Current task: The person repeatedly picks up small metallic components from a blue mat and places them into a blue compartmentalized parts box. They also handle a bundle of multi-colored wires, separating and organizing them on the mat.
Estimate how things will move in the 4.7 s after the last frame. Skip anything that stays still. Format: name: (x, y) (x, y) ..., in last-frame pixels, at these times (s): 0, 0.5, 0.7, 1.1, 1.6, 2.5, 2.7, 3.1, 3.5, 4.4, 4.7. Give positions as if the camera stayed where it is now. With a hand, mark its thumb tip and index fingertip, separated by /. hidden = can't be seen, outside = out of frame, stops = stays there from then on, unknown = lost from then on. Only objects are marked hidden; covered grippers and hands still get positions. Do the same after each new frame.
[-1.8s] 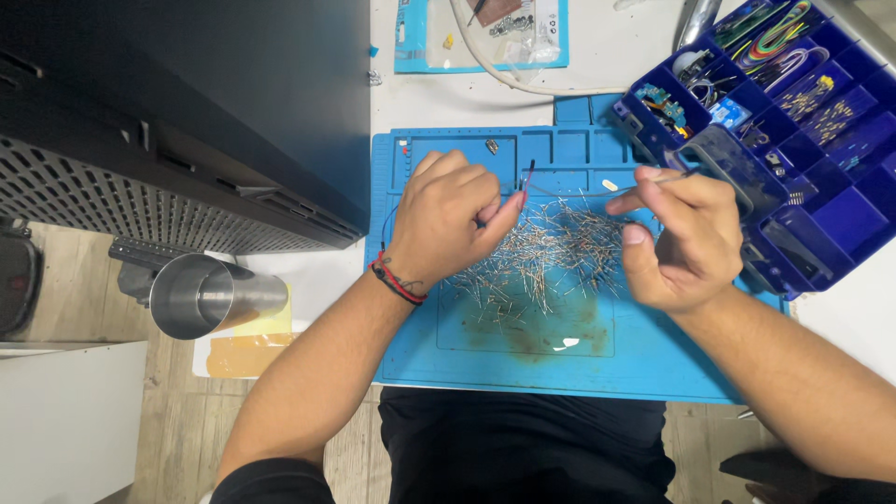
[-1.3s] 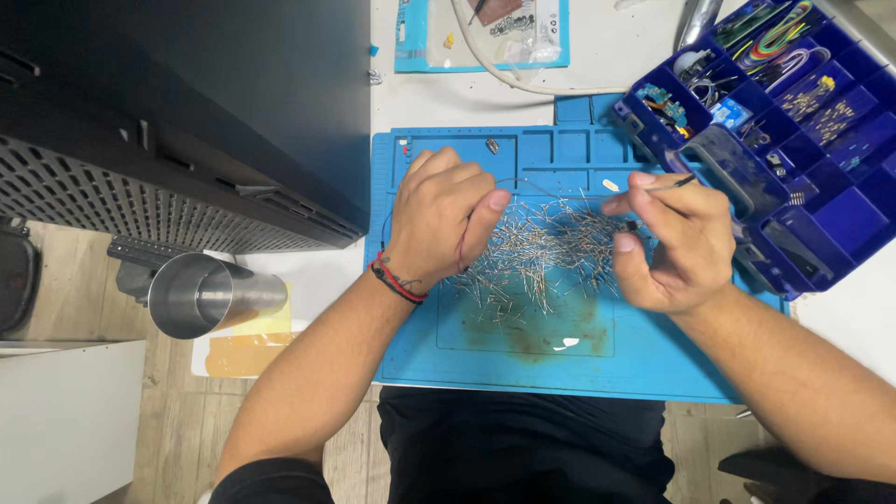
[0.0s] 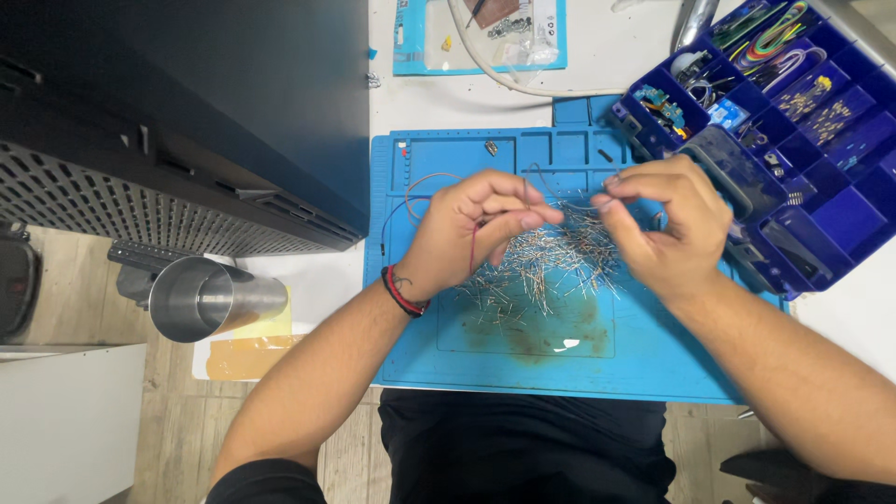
dark grey jumper wire: (574, 174) (550, 179) (538, 189) (506, 188) (594, 244) (559, 212) (561, 215) (564, 215) (560, 227) (564, 234) (564, 225)
magenta jumper wire: (473, 245) (431, 242) (415, 237) (429, 230) (510, 278) (507, 257) (507, 257) (510, 261) (508, 257) stops
left hand: (535, 217)/(537, 199) (489, 181)/(516, 173) (468, 164)/(499, 146) (471, 155)/(493, 128) (554, 250)/(576, 242) (537, 221)/(571, 203) (539, 226)/(571, 214) (536, 229)/(567, 225) (544, 236)/(570, 233) (552, 243)/(566, 234) (559, 235)/(566, 224)
right hand: (596, 190)/(606, 189) (576, 187)/(581, 191) (565, 202)/(572, 204) (546, 252)/(550, 255) (626, 216)/(628, 233) (565, 217)/(565, 221) (563, 219)/(565, 219) (561, 221)/(570, 211) (560, 232)/(563, 233) (566, 237)/(571, 237) (572, 227)/(574, 226)

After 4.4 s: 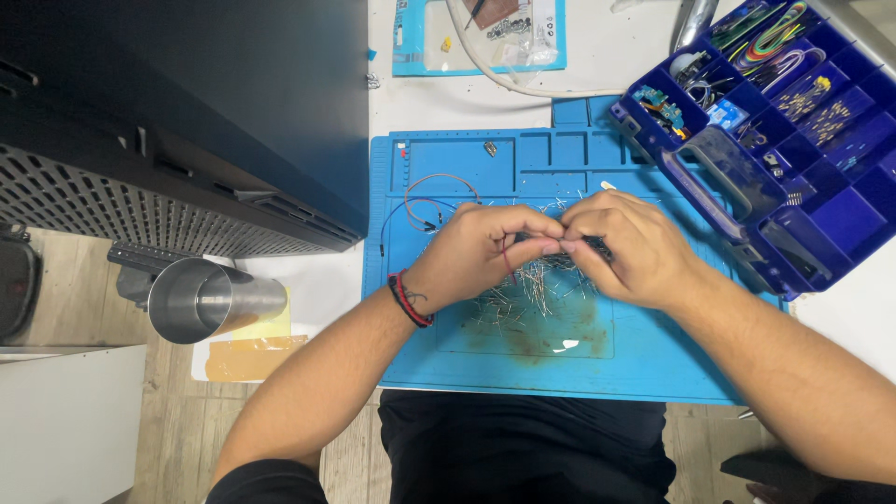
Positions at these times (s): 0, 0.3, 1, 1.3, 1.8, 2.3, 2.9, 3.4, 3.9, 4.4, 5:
dark grey jumper wire: (563, 235) (563, 226) (564, 225) (555, 220) (550, 219) (556, 218) (557, 228) (556, 227) (557, 221) stops
magenta jumper wire: (507, 259) (508, 256) (515, 262) (510, 258) (505, 251) (503, 249) (513, 249) (514, 252) (511, 244) stops
left hand: (551, 245)/(565, 236) (557, 236)/(565, 226) (544, 236)/(567, 225) (540, 227)/(562, 219) (550, 225)/(565, 222) (552, 225)/(568, 218) (555, 237)/(565, 227) (560, 241)/(569, 236) (546, 221)/(566, 213) (541, 220)/(557, 213) (540, 219)/(555, 212)
right hand: (565, 238)/(569, 238) (570, 228)/(573, 228) (570, 228)/(571, 228) (559, 231)/(559, 214) (557, 226)/(550, 207) (557, 224)/(556, 200) (552, 231)/(556, 204) (552, 234)/(557, 210) (568, 215)/(556, 208) (572, 204)/(563, 205) (570, 207)/(558, 207)

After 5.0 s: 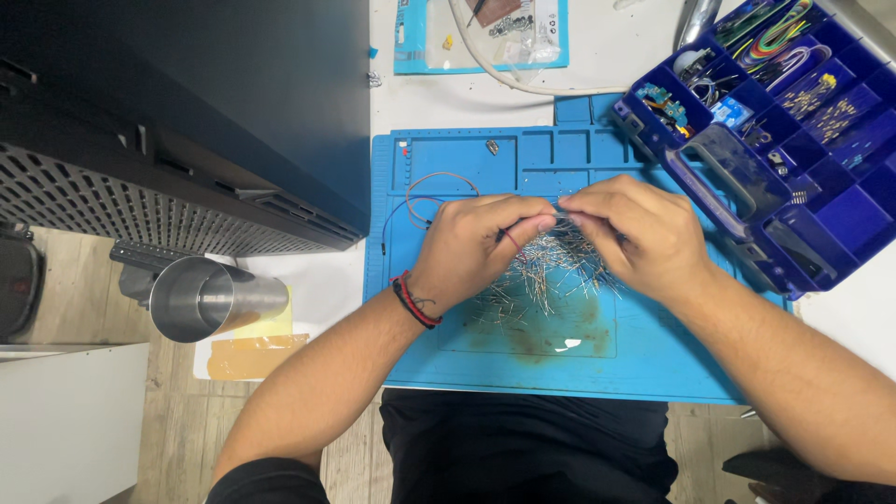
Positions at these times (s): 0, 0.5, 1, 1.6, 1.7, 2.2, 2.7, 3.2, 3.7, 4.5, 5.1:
dark grey jumper wire: (560, 213) (563, 219) (564, 222) (561, 216) (561, 215) (561, 218) (554, 210) (560, 217) (724, 113) (705, 87) hidden
left hand: (543, 218)/(558, 211) (543, 217)/(561, 209) (548, 222)/(568, 213) (542, 218)/(555, 213) (541, 219)/(553, 215) (542, 222)/(552, 217) (536, 212)/(544, 204) (544, 222)/(555, 212) (537, 212)/(538, 212) stops
right hand: (573, 206)/(561, 206) (574, 224)/(563, 209) (570, 217)/(567, 218) (572, 228)/(572, 208) (561, 244)/(571, 212) (554, 239)/(562, 214) (568, 217)/(565, 207) (568, 210)/(563, 211) (737, 110)/(745, 109) (718, 80)/(734, 65) (686, 129)/(708, 86)

